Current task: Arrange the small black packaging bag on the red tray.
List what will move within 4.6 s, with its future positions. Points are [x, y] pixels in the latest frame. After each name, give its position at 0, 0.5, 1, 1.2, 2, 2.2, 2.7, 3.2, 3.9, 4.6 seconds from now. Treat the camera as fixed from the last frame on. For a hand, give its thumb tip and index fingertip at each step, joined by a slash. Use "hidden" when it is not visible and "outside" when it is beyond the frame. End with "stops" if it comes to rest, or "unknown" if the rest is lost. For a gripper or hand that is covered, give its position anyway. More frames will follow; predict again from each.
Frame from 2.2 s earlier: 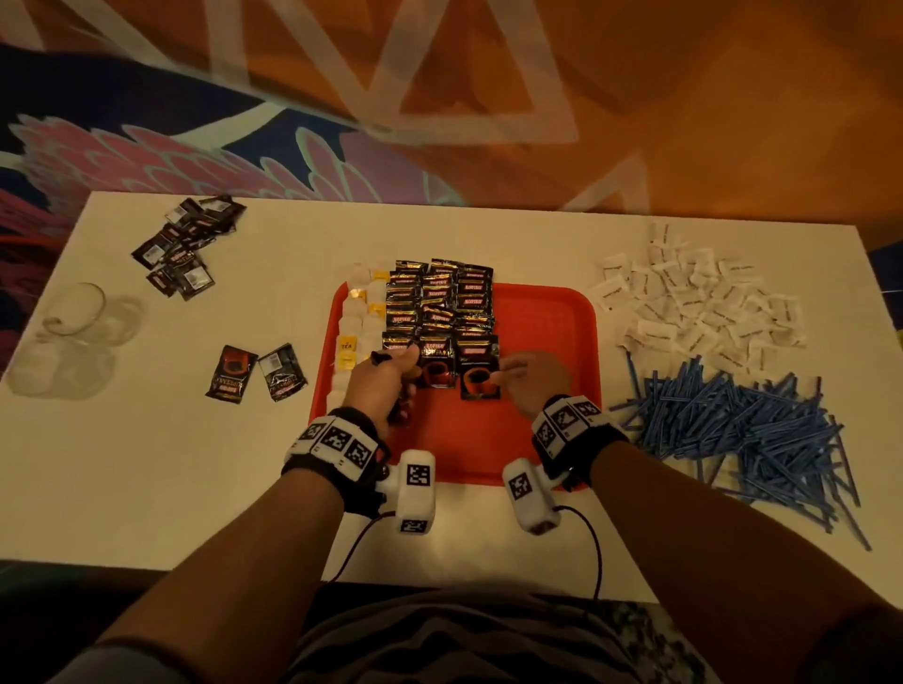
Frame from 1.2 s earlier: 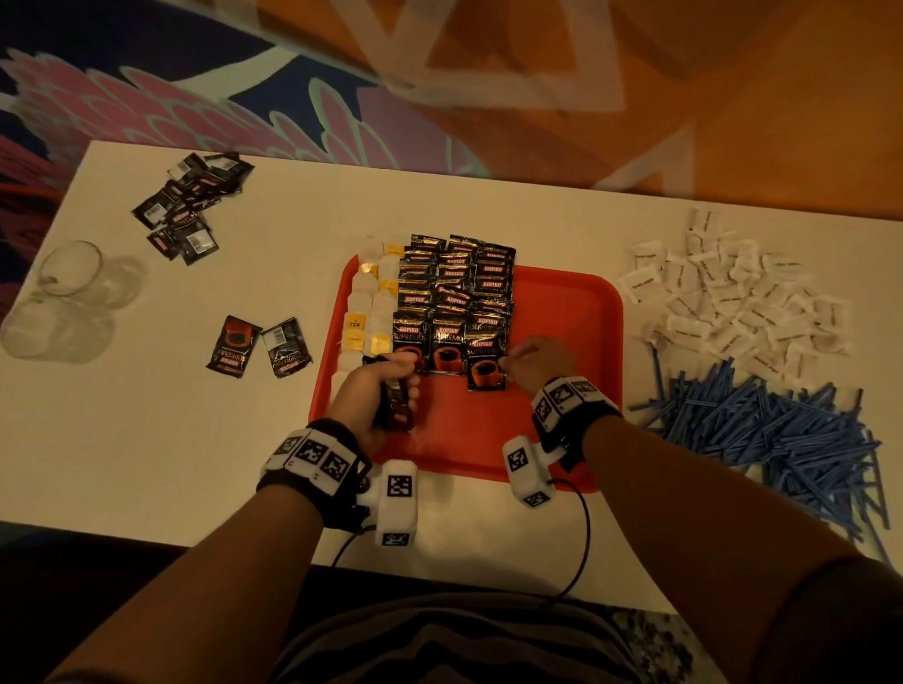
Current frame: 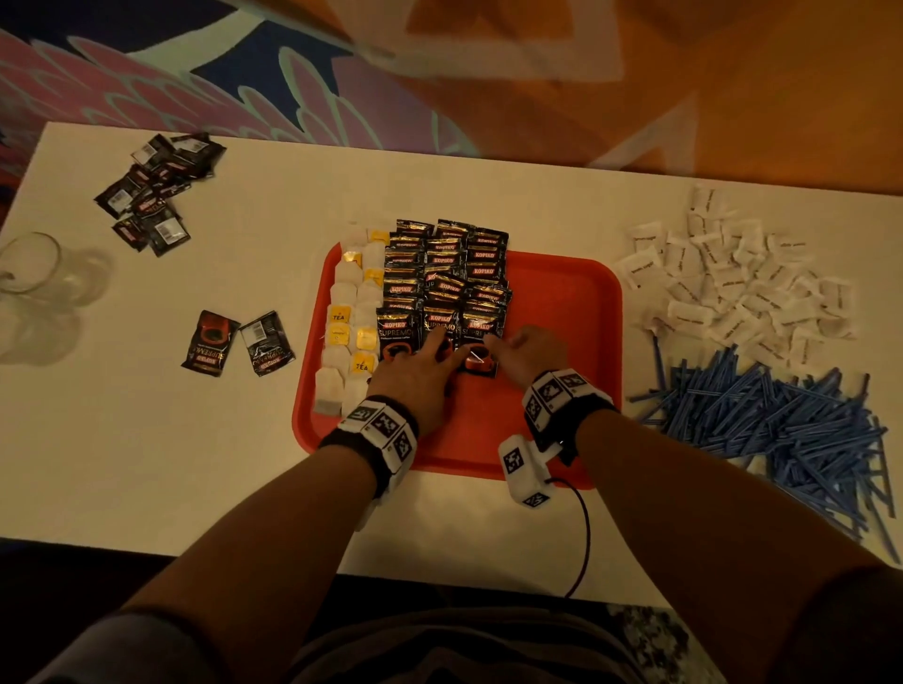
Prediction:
black coffee sachet: hidden hidden hidden [418, 348] [406, 325] [407, 321] [399, 349] [409, 355] [407, 355] hidden
small stack of black sachets: hidden hidden [413, 371] [412, 389] [345, 354] [348, 356] [324, 374] [275, 399] [276, 400] [330, 388]
left hand: [445, 393]/[468, 338] [447, 398]/[465, 338] [425, 362]/[429, 336] [437, 364]/[438, 346] [373, 297]/[365, 306] [380, 297]/[384, 304] [345, 303]/[356, 319] [297, 353]/[308, 359] [298, 366]/[310, 357] [362, 333]/[356, 343]
right hand: [488, 331]/[503, 349] [491, 328]/[504, 347] [490, 331]/[501, 348] [455, 342]/[463, 340] [422, 325]/[424, 307] [400, 342]/[406, 333] [406, 365]/[411, 364] [412, 367]/[422, 358] [409, 365]/[424, 356] [363, 355]/[365, 337]

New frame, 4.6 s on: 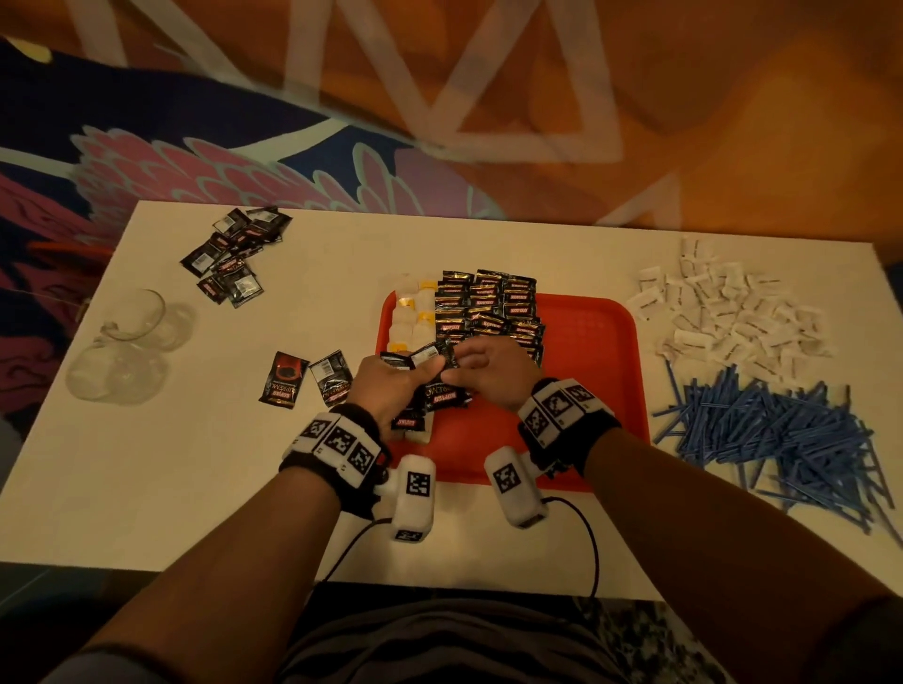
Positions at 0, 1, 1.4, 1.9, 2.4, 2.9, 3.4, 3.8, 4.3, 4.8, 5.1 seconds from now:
black coffee sachet: [430, 358] [458, 365] [471, 377] [487, 383] stops
black coffee sachet: hidden hidden hidden hidden hidden hidden [464, 354] [500, 355] [523, 356] [533, 371] [548, 374]
small stack of black sachets: [413, 405] [423, 348] [431, 359] hidden hidden hidden [454, 392] [455, 394] [481, 381] [499, 384] [467, 363]
left hand: [441, 358]/[433, 368] [452, 335]/[452, 355] [458, 348]/[461, 360] [437, 409]/[448, 372] [440, 397]/[450, 364] [440, 389]/[447, 360] [474, 353]/[469, 341] [484, 332]/[486, 356] [519, 324]/[515, 336] [528, 328]/[525, 351] [485, 360]/[484, 350]
right hand: [442, 376]/[441, 362] [470, 375]/[471, 368] [483, 389]/[484, 383] [498, 388]/[505, 380] [492, 386]/[503, 376] [504, 382]/[510, 370] [468, 375]/[473, 363] [515, 358]/[505, 343] [525, 363]/[534, 351] [539, 367]/[541, 359] [556, 376]/[561, 373]

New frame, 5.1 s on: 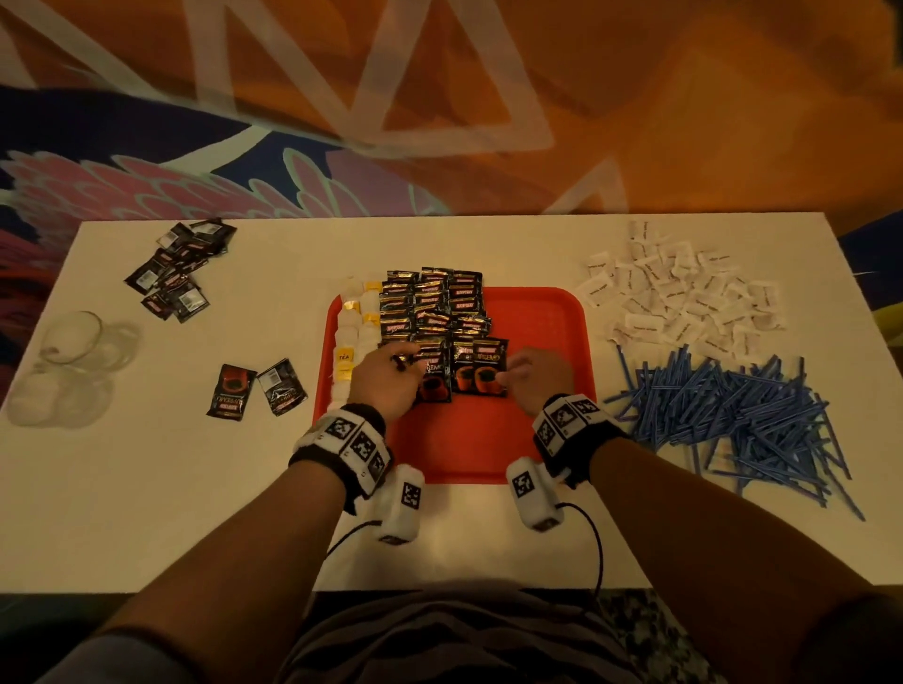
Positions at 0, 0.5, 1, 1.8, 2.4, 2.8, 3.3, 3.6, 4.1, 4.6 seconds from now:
black coffee sachet: [488, 368] [466, 376] stops
black coffee sachet: hidden hidden hidden hidden [406, 356] [413, 371] [400, 365] [401, 384] [394, 395] [405, 394]
left hand: [420, 359]/[421, 348] [413, 413]/[421, 373] [411, 415]/[423, 373] [384, 362]/[384, 361] [393, 332]/[398, 327] [395, 356]/[403, 355] [384, 350]/[388, 349] [385, 362]/[390, 361] [357, 354]/[353, 358] [285, 401]/[291, 396]
right hand: [498, 370]/[505, 366] [476, 378]/[482, 376] [480, 379]/[491, 376] [479, 350]/[496, 327] [406, 375]/[409, 367] [439, 354]/[397, 338] [400, 384]/[403, 379] [401, 400]/[404, 386] [403, 409]/[409, 411] [406, 404]/[418, 403]

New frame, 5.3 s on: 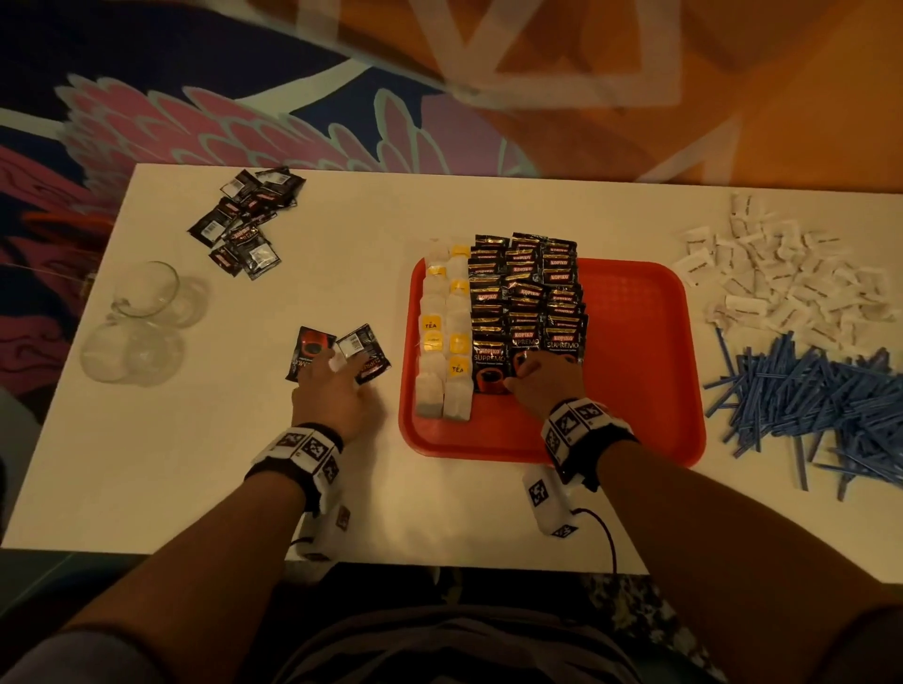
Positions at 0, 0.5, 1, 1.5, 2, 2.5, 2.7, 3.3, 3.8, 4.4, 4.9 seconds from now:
black coffee sachet: [490, 368] [499, 370] [509, 372] [509, 372] [509, 372] hidden hidden hidden hidden hidden hidden
black sachet with red cup picture: [310, 353] [297, 326] [283, 299] hidden hidden hidden hidden hidden hidden hidden hidden
black sachet with barcode: [361, 353] [333, 310] [323, 305] [323, 305] [299, 390] [351, 337] [353, 316] hidden hidden hidden hidden
bunch of black sachets: [246, 220] [246, 220] [248, 208] [283, 309] [272, 327] [285, 324] [287, 314] [321, 295] [309, 315] [339, 330] [401, 368]
left hand: [364, 387]/[361, 355] [323, 315]/[313, 286] [303, 230]/[291, 194] [321, 337]/[320, 293] [270, 376]/[246, 331] [266, 388]/[245, 363] [273, 337]/[251, 326] [317, 309]/[295, 293] [276, 314]/[284, 306] [292, 338]/[294, 326] [399, 352]/[427, 331]
right hand: [505, 378]/[518, 376] [420, 363]/[427, 357] [384, 355]/[385, 345] [341, 345]/[348, 315] [306, 396]/[316, 350] [362, 331]/[372, 311] [362, 312]/[374, 291] [296, 299]/[333, 256] [295, 312]/[301, 292] [335, 317]/[352, 272] [401, 342]/[388, 291]

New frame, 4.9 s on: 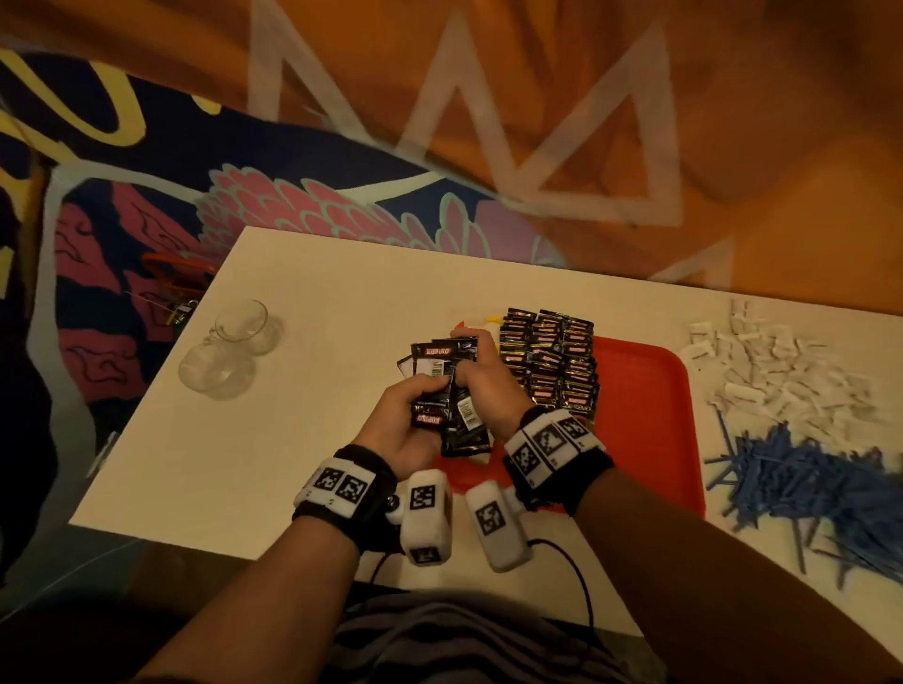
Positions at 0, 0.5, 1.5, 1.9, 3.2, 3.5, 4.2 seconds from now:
bunch of black sachets: [447, 395] [516, 405] [565, 387] [588, 392] [588, 386] [569, 391] [542, 419]
black coffee sachet: hidden hidden hidden hidden hidden [592, 377] [592, 395]
left hand: [448, 382]/[469, 370] [521, 401]/[535, 394] [573, 340]/[582, 349] [577, 348]/[601, 360] [591, 342]/[611, 337] [572, 341]/[598, 339] [571, 364]/[569, 381]
right hand: [451, 374]/[443, 337] [515, 417]/[520, 310] [549, 441]/[538, 342] [566, 448]/[559, 360] [573, 445]/[581, 313] [590, 382]/[596, 357] [610, 398]/[592, 384]

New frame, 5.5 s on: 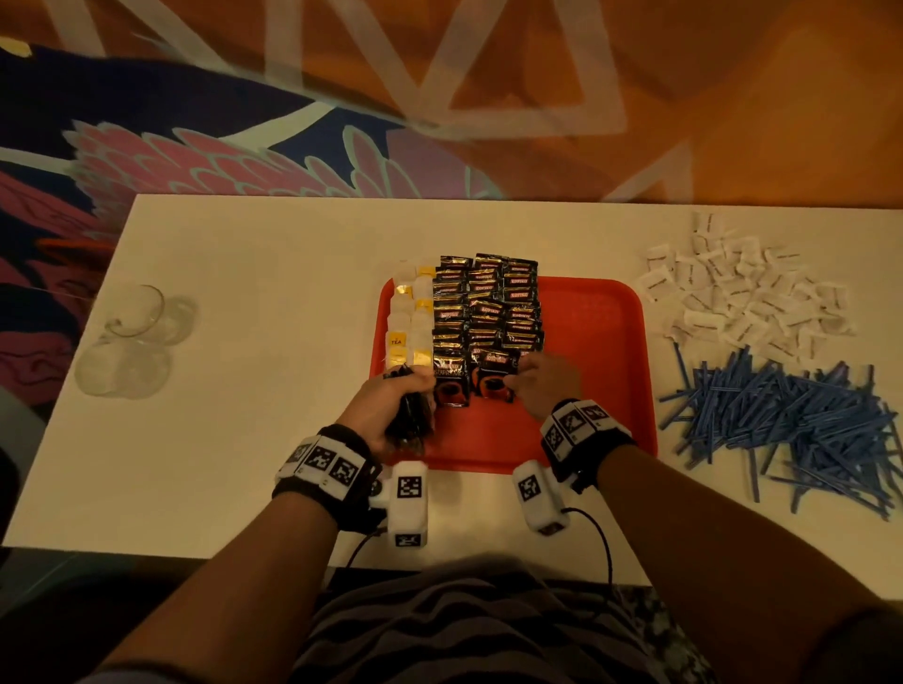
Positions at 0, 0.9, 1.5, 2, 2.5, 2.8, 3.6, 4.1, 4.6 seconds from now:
bunch of black sachets: [409, 412] [379, 436] [388, 440] [429, 412] [464, 381] [469, 388] [459, 414] [435, 432] [442, 429]
black coffee sachet: hidden hidden hidden [463, 402] [488, 378] [507, 372] [518, 381] stops
left hand: [435, 382]/[434, 375] [399, 395]/[401, 398] [397, 419]/[408, 396] [451, 386]/[450, 366] [494, 331]/[499, 339] [499, 326]/[505, 342] [482, 352]/[480, 376] [454, 386]/[461, 393] [454, 406]/[463, 387]
right hand: [506, 373]/[513, 370] [495, 380]/[506, 372] [502, 375]/[514, 367] [461, 398]/[466, 379] [490, 369]/[492, 358] [515, 359]/[526, 351] [532, 387]/[534, 378] [533, 395]/[536, 389] [539, 390]/[546, 385]

